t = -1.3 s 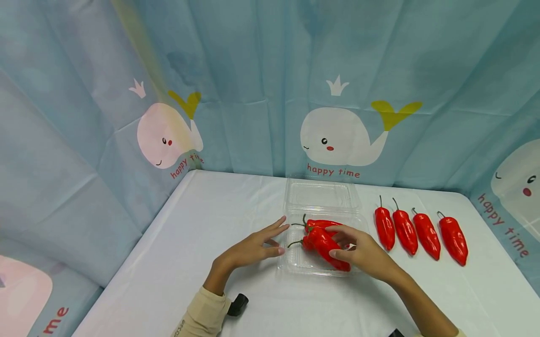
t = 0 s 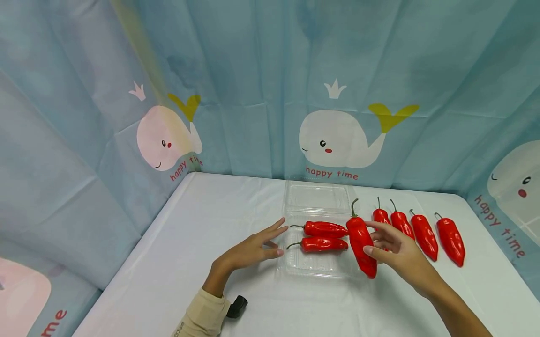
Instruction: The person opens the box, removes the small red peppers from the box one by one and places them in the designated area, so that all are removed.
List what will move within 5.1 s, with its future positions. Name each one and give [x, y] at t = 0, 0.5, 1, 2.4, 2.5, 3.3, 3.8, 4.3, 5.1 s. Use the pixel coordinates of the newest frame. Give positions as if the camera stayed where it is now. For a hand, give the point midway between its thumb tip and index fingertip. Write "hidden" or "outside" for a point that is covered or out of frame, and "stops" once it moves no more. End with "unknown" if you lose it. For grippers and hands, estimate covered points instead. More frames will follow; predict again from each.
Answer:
red pepper: [362, 246] [374, 256] [384, 264] [397, 282] [397, 282] [398, 286] [400, 282] stops
right hand: [362, 235] [374, 244] [385, 251] [397, 270] [397, 270] [398, 274] [401, 270] [401, 257] [381, 240]

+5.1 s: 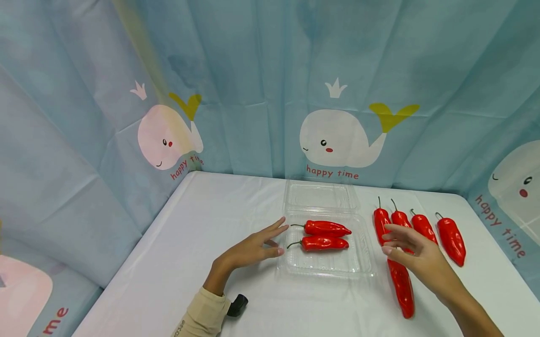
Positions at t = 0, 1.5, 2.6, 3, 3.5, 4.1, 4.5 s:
red pepper: [324, 243] [324, 243] [324, 243] [323, 249] [323, 257] [324, 256] [326, 252]
right hand: [381, 239] [333, 239] [319, 245] [314, 251] [311, 255] [313, 254] [315, 249]

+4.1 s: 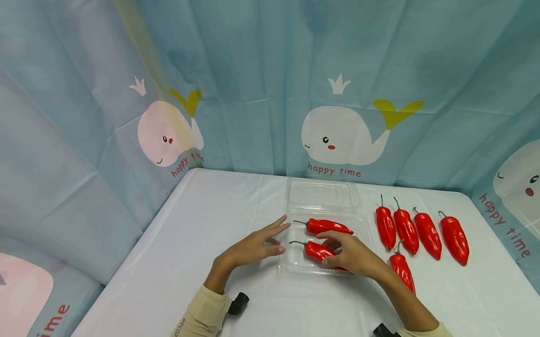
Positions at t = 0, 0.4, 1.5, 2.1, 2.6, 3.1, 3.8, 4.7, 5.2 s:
red pepper: [326, 255] [328, 251] [346, 236] [364, 243] [381, 250] [398, 258] [419, 273] [432, 283] [433, 288]
right hand: [314, 253] [317, 248] [339, 227] [361, 228] [378, 234] [397, 243] [418, 254] [431, 267] [428, 272]

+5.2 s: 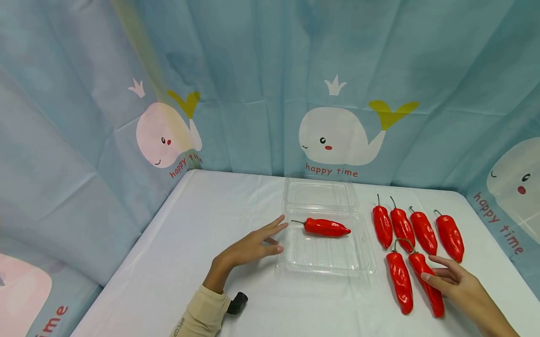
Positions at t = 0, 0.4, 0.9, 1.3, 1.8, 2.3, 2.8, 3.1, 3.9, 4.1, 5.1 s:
right hand: [424, 270] [423, 270] [424, 269] [428, 260] [423, 249] [400, 237] [380, 227] [363, 226] [331, 228] [329, 227] [319, 230]

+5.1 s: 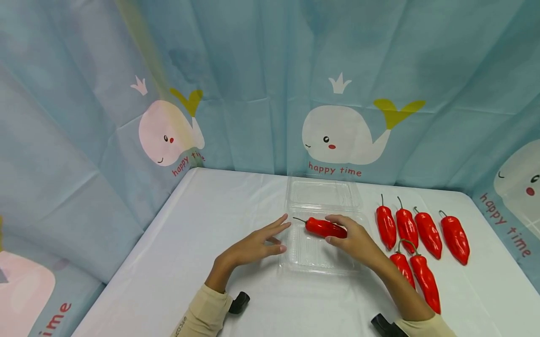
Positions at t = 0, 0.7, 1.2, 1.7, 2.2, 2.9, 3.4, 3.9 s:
red pepper: [327, 228] [322, 233] [321, 238] [324, 237] [334, 234] [355, 234] [375, 238] [394, 245]
right hand: [322, 230] [319, 233] [317, 239] [320, 236] [330, 231] [353, 228] [374, 234] [396, 242]

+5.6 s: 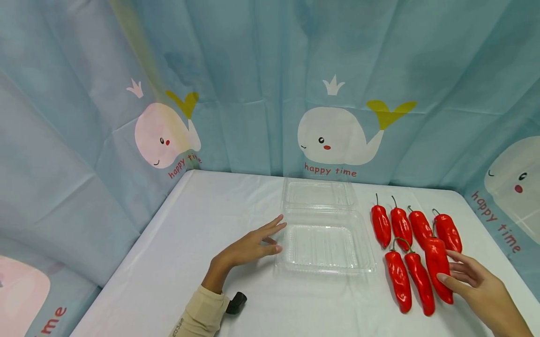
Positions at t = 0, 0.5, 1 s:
red pepper: [439, 269] [444, 279] [444, 284]
right hand: [444, 268] [450, 281] [448, 287]

